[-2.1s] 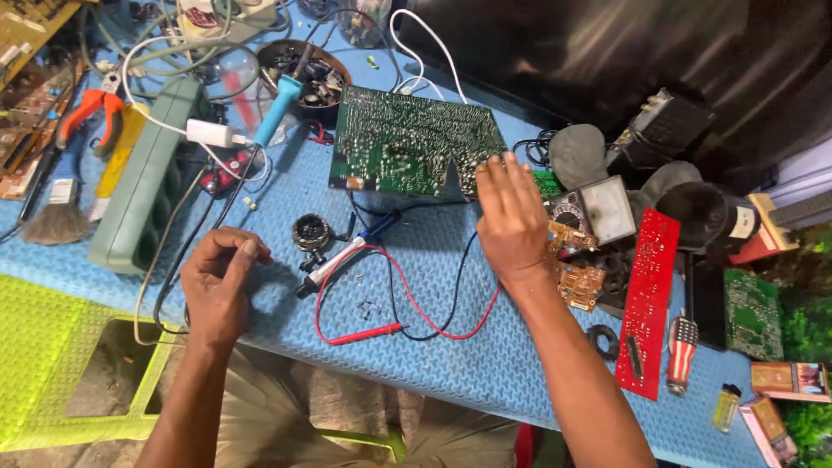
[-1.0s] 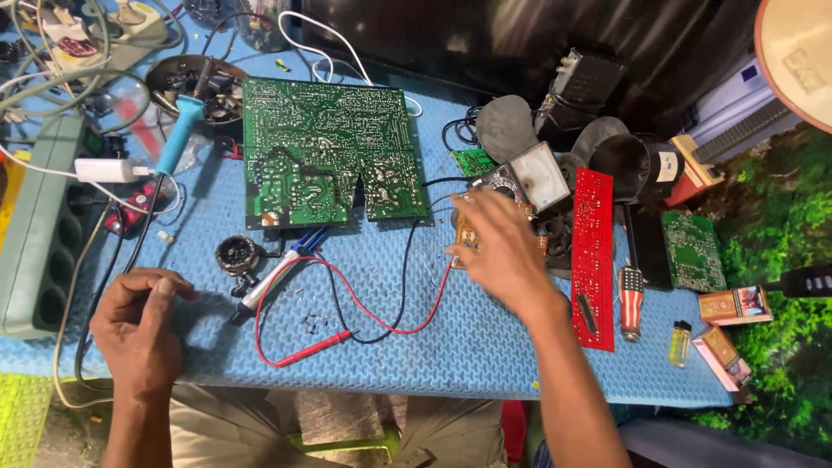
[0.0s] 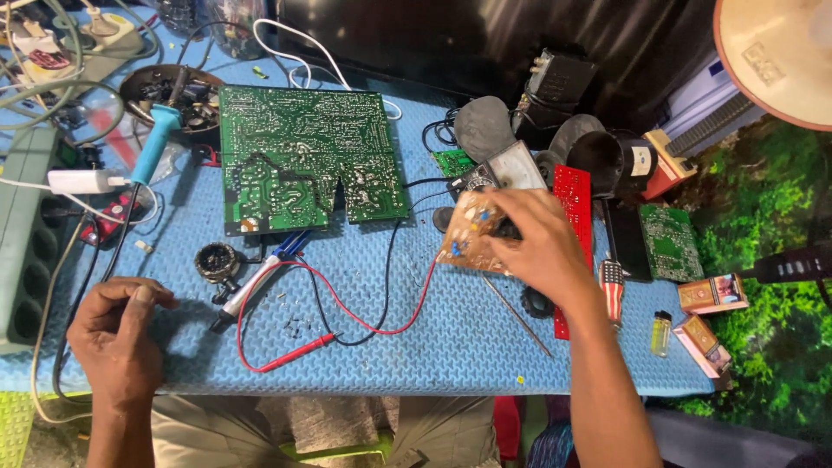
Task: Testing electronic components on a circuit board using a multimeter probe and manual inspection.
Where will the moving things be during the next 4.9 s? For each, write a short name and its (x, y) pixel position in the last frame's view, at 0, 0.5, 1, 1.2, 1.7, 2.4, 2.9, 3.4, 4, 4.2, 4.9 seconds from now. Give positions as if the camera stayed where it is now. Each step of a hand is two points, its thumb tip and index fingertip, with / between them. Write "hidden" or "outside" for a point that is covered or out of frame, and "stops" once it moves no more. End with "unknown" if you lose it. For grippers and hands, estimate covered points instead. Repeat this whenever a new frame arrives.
brown notched circuit board: (476, 234) (497, 302) (507, 303) stops
red multimeter probe: (298, 352) (298, 352) (298, 352) (298, 352) (304, 357) (300, 373) (317, 361) (333, 354) (348, 351) (350, 352) (338, 357)
black multimeter test lead: (322, 313) (322, 313) (322, 313) (322, 313) (342, 353) (317, 279) (367, 308) (403, 285) (390, 317) (402, 323) (394, 415)
blue and silver desoldering pump: (260, 278) (260, 278) (260, 278) (263, 281) (263, 282) (262, 278) (272, 294) (286, 279) (278, 286) stops
left hand: (145, 293)/(151, 301) (155, 293)/(159, 304) (218, 309)/(209, 305) (238, 320)/(230, 307) (235, 318)/(231, 313) (235, 314)/(230, 309) (316, 354)/(298, 324) (274, 331)/(285, 295) (352, 401)/(343, 367) (353, 395)/(338, 365) outside/(410, 439)
right hand: (481, 246)/(484, 192) (499, 298)/(483, 262) (376, 304)/(368, 292) (312, 307)/(317, 283) (314, 284)/(320, 279) (368, 297)/(368, 289) (431, 315)/(423, 308) (481, 320)/(473, 303) (442, 341)/(444, 307) (473, 353)/(468, 327) (508, 389)/(481, 366)

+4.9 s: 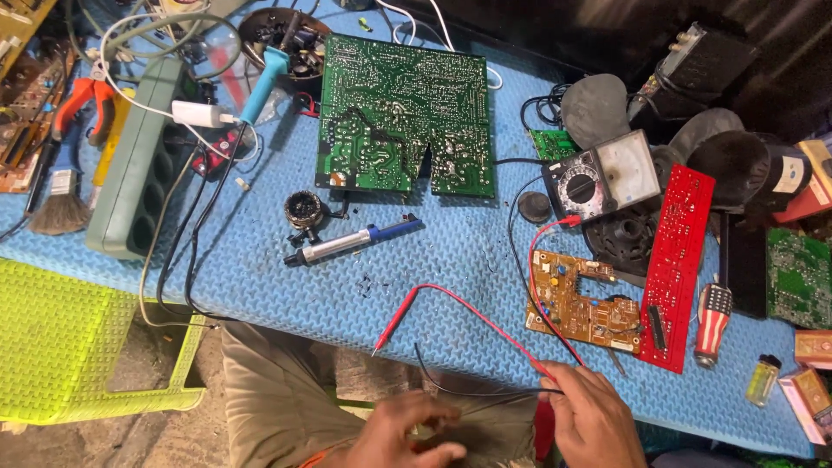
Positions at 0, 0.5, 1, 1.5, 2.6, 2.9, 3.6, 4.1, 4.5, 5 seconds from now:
red multimeter probe: (395, 320) (395, 318) (382, 325) (424, 385) (458, 354) (458, 354) (442, 350) (386, 319) (376, 313) (376, 316)
black multimeter test lead: (445, 390) (391, 360) (395, 401) (349, 362) (421, 333) (426, 328) (410, 331) (365, 297) hidden hidden
left hand: (462, 451)/(457, 418) (416, 361)/(436, 371) (390, 372)/(417, 372) (393, 366)/(413, 358) (359, 306)/(357, 289) (363, 303)/(359, 289) (365, 301)/(357, 302) (361, 305)/(357, 298) (323, 293)/(332, 299) (317, 292)/(332, 300)
right hand: (566, 395)/(541, 365) (505, 422)/(510, 377) (406, 321)/(383, 312) (386, 364)/(386, 354) (426, 336)/(423, 331) (425, 335)/(424, 332) (413, 336)/(417, 308) (365, 313)/(374, 297) (370, 315)/(373, 301) (366, 311)/(366, 293)

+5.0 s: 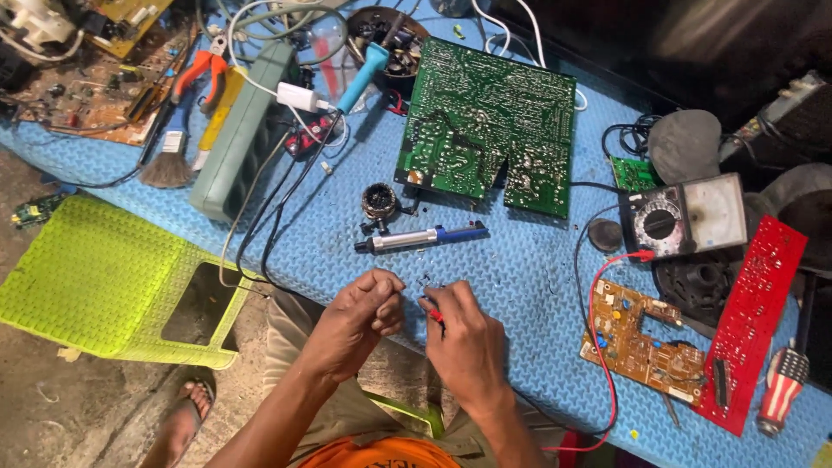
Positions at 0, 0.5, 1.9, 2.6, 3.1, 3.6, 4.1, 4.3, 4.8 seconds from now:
red multimeter probe: (434, 315) (441, 315) (480, 338) (472, 335) (473, 336) (482, 327) (485, 330) stops
black multimeter test lead: hidden hidden (452, 305) (446, 305) (445, 306) (443, 303) (447, 331) stops
tiny black electronic component: (402, 286) (419, 292) (444, 299) (441, 302) (440, 303) (442, 299) (446, 300) (445, 304) (445, 307)
left hand: (388, 282)/(399, 292) (409, 303)/(417, 291) (437, 302)/(444, 300) (435, 304)/(439, 301) (435, 306)/(440, 300) (435, 304)/(440, 309) (436, 304)/(441, 304) stops
right hand: (425, 308)/(427, 291) (433, 311)/(435, 302) (448, 314)/(457, 295) (440, 316)/(450, 305) (441, 313)/(443, 305) (450, 312)/(445, 302) (454, 310)/(453, 302) (457, 312)/(454, 306) (457, 313)/(457, 310)

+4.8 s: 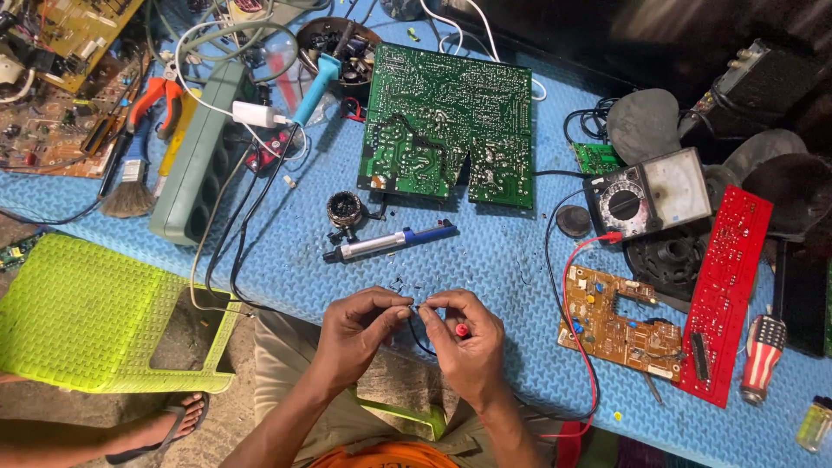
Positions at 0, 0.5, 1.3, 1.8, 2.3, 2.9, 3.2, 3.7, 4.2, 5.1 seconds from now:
red multimeter probe: (460, 329) (459, 330) (435, 320) (429, 313) (437, 320) (447, 329) (452, 331) (464, 335) (454, 338) (450, 343)
black multimeter test lead: (416, 335) (417, 332) (416, 335) (408, 331) (409, 333) (417, 344) (421, 353) (415, 354) stops
left hand: (403, 311)/(412, 307) (407, 308)/(412, 308) (408, 303)/(413, 309) (404, 307)/(408, 310) (405, 307)/(408, 310) (410, 306)/(415, 318) (418, 316)/(422, 325) (411, 314)/(414, 314) (411, 317)/(419, 313) (413, 316)/(416, 319)
right hand: (425, 312)/(426, 309) (423, 312)/(424, 305) (428, 322)/(425, 299) (434, 319)/(427, 303) (438, 321)/(427, 305) (434, 326)/(426, 308) (428, 327)/(426, 318) (434, 317)/(432, 310) (427, 322)/(427, 314) (425, 324)/(422, 317)

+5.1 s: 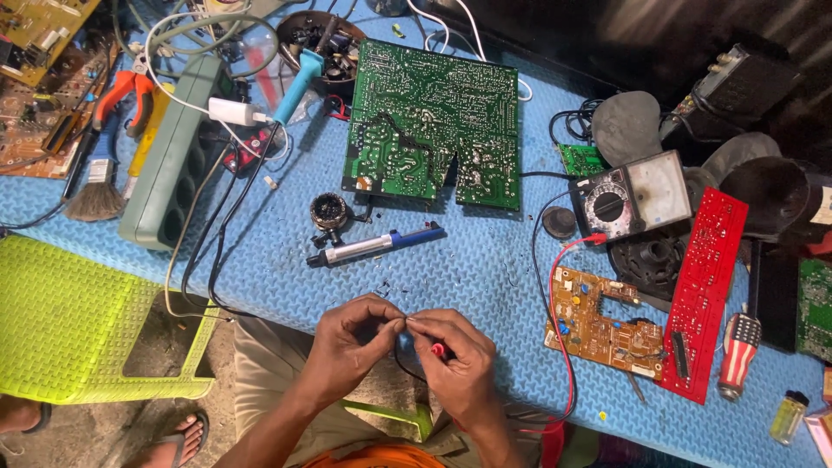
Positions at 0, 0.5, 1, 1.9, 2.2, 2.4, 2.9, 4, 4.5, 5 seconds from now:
red multimeter probe: (438, 350) (415, 321) (411, 322) (424, 332) (428, 323) (434, 339) (454, 309) (410, 305) (419, 302) (441, 313)
black multimeter test lead: (399, 359) (395, 348) (397, 351) (396, 351) (394, 348) (397, 354) (400, 352) (392, 341) (394, 346) (404, 357)
tiny black electronic component: (406, 317) (395, 308) (399, 310) (400, 313) (398, 311) (400, 312) (399, 303) (394, 300) (391, 298) (410, 307)
left hand: (400, 322)/(403, 325) (390, 313)/(391, 314) (392, 313)/(397, 317) (394, 317)/(398, 320) (387, 310)/(392, 316) (395, 312)/(397, 320) (393, 308)/(396, 304) (390, 305)/(393, 300) (387, 305)/(390, 299) (404, 315)/(405, 308)
right hand: (413, 331)/(409, 323) (418, 331)/(405, 299) (416, 332)/(406, 311) (406, 332)/(408, 314) (435, 332)/(419, 309) (409, 334)/(413, 315) (438, 297)/(439, 299) (408, 311)/(406, 289) (416, 303)/(411, 296) (423, 307)/(420, 307)

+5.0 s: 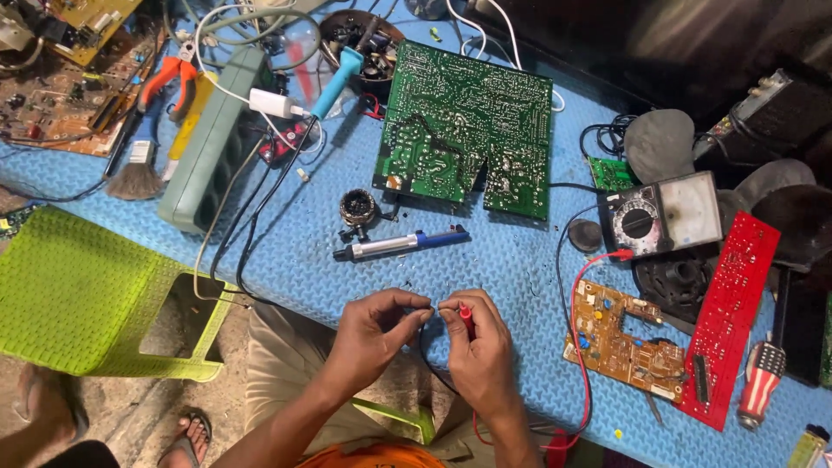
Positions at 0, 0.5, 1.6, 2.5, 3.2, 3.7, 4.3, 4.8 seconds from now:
red multimeter probe: (465, 316) (465, 317) (462, 319) (443, 317) hidden hidden (445, 323) (450, 322)
black multimeter test lead: (425, 358) (426, 358) (430, 358) (423, 343) (418, 340) (422, 343) (426, 350) (425, 351)
right hand: (447, 309)/(444, 309) (446, 310)/(442, 312) (445, 316)/(443, 309) (433, 319)/(434, 297) (442, 318)/(436, 299) (444, 315)/(437, 301) (439, 320)/(434, 303) (439, 319)/(436, 300)

